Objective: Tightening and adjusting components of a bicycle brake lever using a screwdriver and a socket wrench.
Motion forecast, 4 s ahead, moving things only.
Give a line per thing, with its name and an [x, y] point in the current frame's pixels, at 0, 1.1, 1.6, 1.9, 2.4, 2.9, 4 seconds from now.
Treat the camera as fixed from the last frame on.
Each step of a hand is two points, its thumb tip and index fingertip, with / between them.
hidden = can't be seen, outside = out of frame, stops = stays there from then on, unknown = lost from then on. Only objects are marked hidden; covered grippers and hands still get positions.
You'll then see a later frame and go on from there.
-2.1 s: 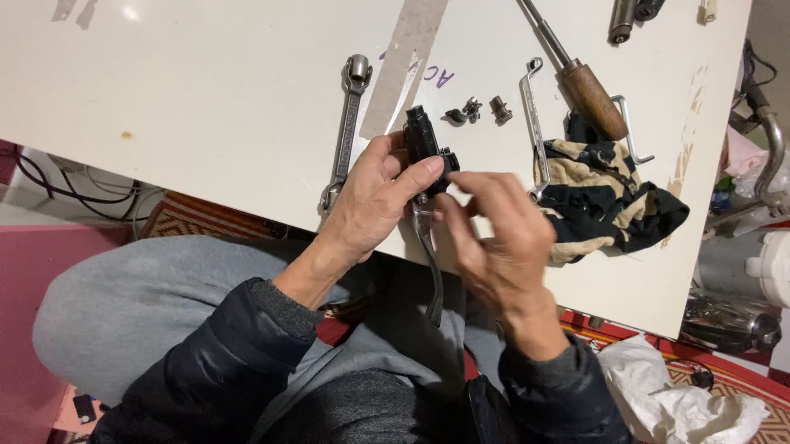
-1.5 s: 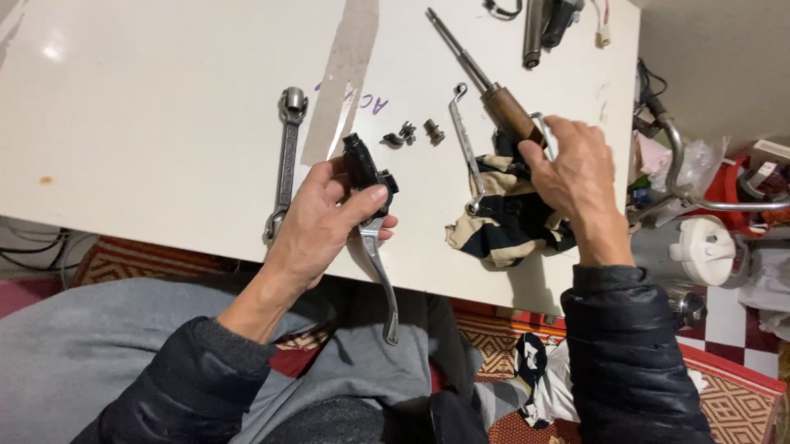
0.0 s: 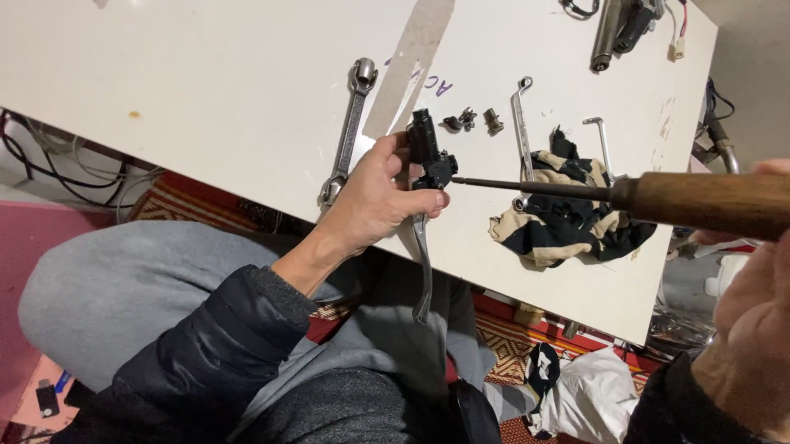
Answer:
wooden-handled screwdriver: [623, 194] [568, 218] [557, 221] [555, 216] [563, 220] [568, 208] hidden
right hand: [786, 228]/[766, 170] [691, 267]/[727, 200] [654, 296]/[704, 199] [662, 286]/[709, 197] [669, 296]/[711, 206] [673, 259]/[707, 191] unknown

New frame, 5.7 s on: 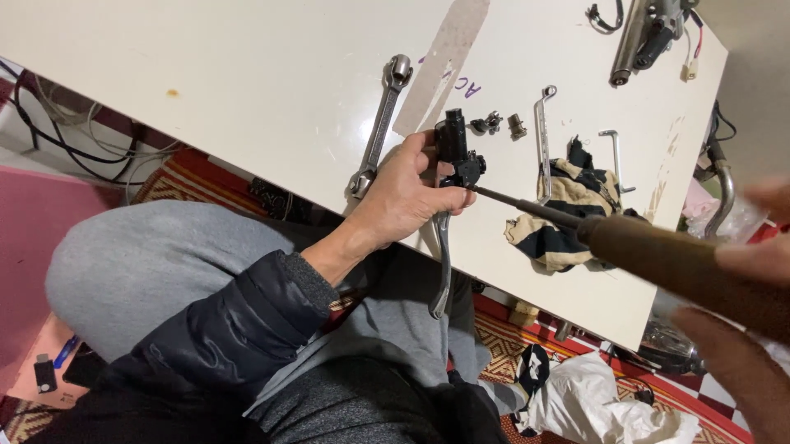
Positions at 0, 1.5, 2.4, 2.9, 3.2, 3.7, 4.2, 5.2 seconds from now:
wooden-handled screwdriver: [589, 231] [686, 195] [551, 139] [534, 145] [539, 145] [543, 152] stops
left hand: [466, 197]/[451, 139] [472, 201]/[449, 135] [473, 195]/[444, 132] [469, 191]/[455, 128] [470, 189]/[456, 128] [470, 191]/[456, 126] [468, 196]/[470, 135] [476, 187]/[474, 137]
right hand: [716, 283]/[723, 240] [762, 92]/[766, 93] [542, 180]/[566, 166] [518, 188]/[538, 168] [520, 189]/[546, 164] [508, 185]/[510, 163] [487, 184]/[487, 147] [486, 182]/[486, 146]

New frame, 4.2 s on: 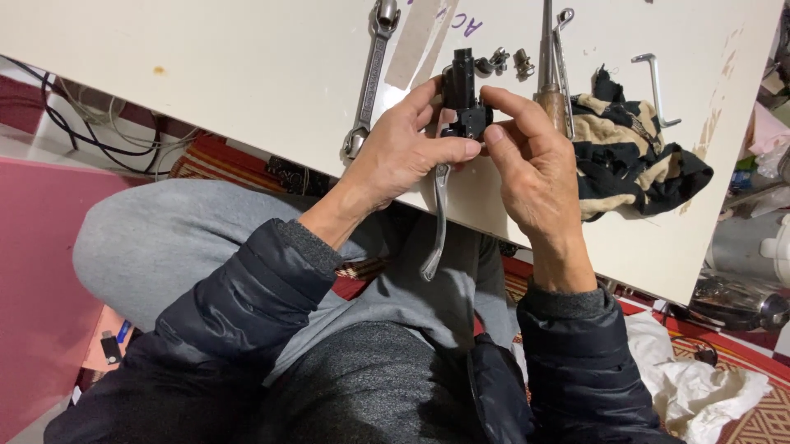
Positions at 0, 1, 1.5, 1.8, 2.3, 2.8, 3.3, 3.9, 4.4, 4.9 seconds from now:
right hand: [489, 134]/[485, 94] [489, 133]/[486, 94] [496, 132]/[488, 95] [500, 135]/[491, 99] [500, 140]/[507, 89] [498, 140]/[497, 97] [486, 144]/[496, 98] [486, 146]/[493, 107] [484, 145]/[491, 106] [486, 148]/[497, 108]

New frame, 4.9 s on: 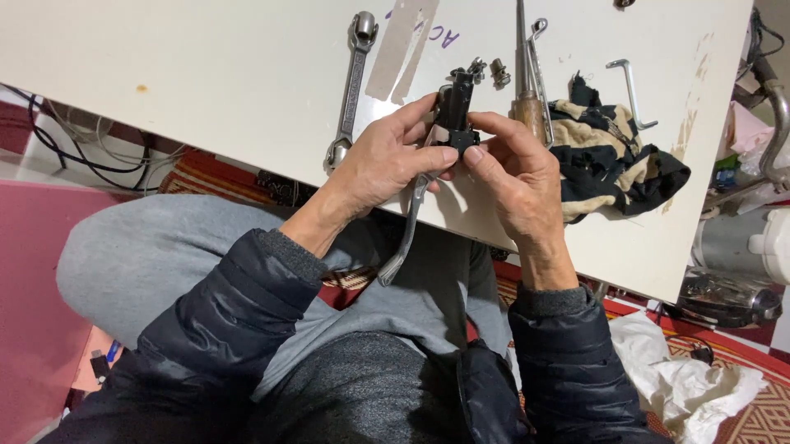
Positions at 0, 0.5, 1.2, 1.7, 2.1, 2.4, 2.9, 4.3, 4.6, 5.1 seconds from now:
black brake lever assembly with silver lever: [446, 141] [446, 136] [447, 138] [446, 138] [447, 137] [449, 135] [449, 134] [448, 147] [454, 151] [470, 164]
left hand: [457, 157]/[438, 93] [460, 152]/[441, 92] [461, 153]/[442, 88] [459, 153]/[444, 90] [459, 149]/[446, 90] [460, 148]/[447, 90] [459, 137]/[448, 91] [439, 123]/[434, 95] [438, 119]/[446, 91] [464, 146]/[458, 100]
right hand: [470, 154]/[479, 116] [455, 151]/[471, 116] [462, 152]/[477, 122] [456, 156]/[479, 117] [457, 158]/[474, 122] [460, 154]/[475, 121] [469, 149]/[481, 119] [427, 162]/[483, 105] [442, 168]/[498, 108] [465, 182]/[500, 121]

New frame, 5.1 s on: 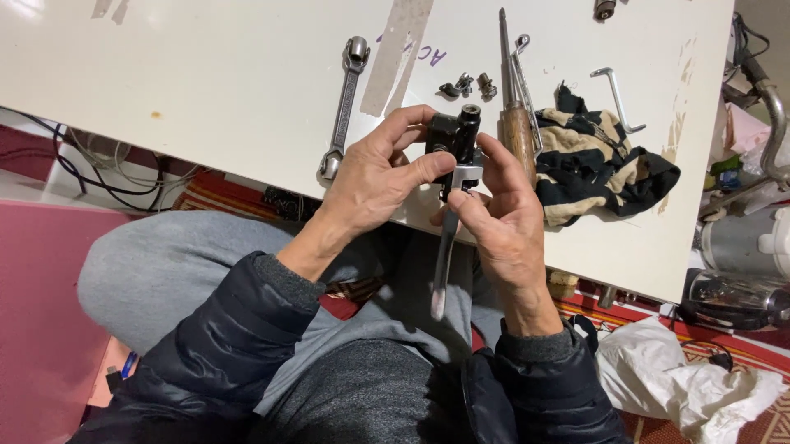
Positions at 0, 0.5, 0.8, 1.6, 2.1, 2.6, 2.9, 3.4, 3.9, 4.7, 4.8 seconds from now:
black brake lever assembly with silver lever: [458, 176] [461, 178] [461, 178] [427, 169] [408, 168] [404, 169] [405, 174] [406, 179] [407, 181] [412, 190] [413, 192]
metal banjo bolt with washers: [486, 86] [486, 86] [486, 86] [486, 86] [486, 86] [486, 86] [486, 86] [473, 87] [475, 87] [449, 110] [445, 117]
left hand: [451, 160]/[443, 117] [459, 169]/[444, 123] [457, 167]/[444, 122] [413, 127]/[427, 119] [388, 116]/[415, 131] [396, 119]/[422, 136] [397, 127]/[426, 134] [403, 132]/[429, 136] [402, 133]/[431, 137] [417, 141]/[439, 156] [419, 143]/[441, 158]
right hand: [455, 194]/[486, 134] [458, 199]/[483, 136] [457, 200]/[483, 136] [418, 187]/[463, 127] [475, 152]/[491, 117] [490, 101]/[501, 76] [474, 98]/[495, 82] [478, 96]/[493, 89] [479, 100]/[494, 84] [474, 130]/[469, 102] [474, 135]/[468, 107]

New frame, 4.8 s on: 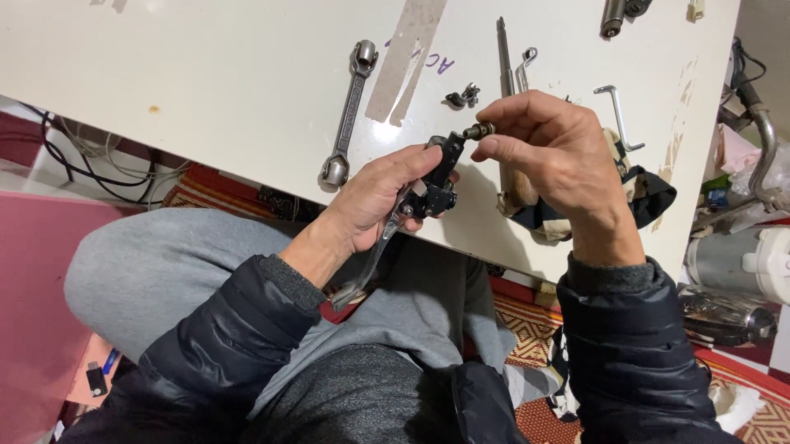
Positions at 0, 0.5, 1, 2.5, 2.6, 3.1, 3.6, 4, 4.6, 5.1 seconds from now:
metal banjo bolt with washers: [478, 131] [481, 142] [486, 143] [503, 127] [504, 127] [501, 131] [489, 134] [489, 137] [491, 143] [491, 144]
left hand: [431, 151]/[451, 167] [441, 163]/[455, 180] [447, 167]/[463, 176] [448, 159]/[455, 171] [448, 158]/[454, 170] [446, 158]/[452, 169] [447, 157]/[453, 168] [449, 158]/[456, 168] [452, 162]/[456, 170] [455, 164]/[458, 172]
right hand: [485, 146]/[481, 117] [490, 156]/[486, 128] [497, 148]/[484, 128] [509, 115]/[487, 116] [508, 115]/[485, 117] [505, 121]/[484, 115] [501, 125]/[490, 110] [499, 135]/[493, 116] stops

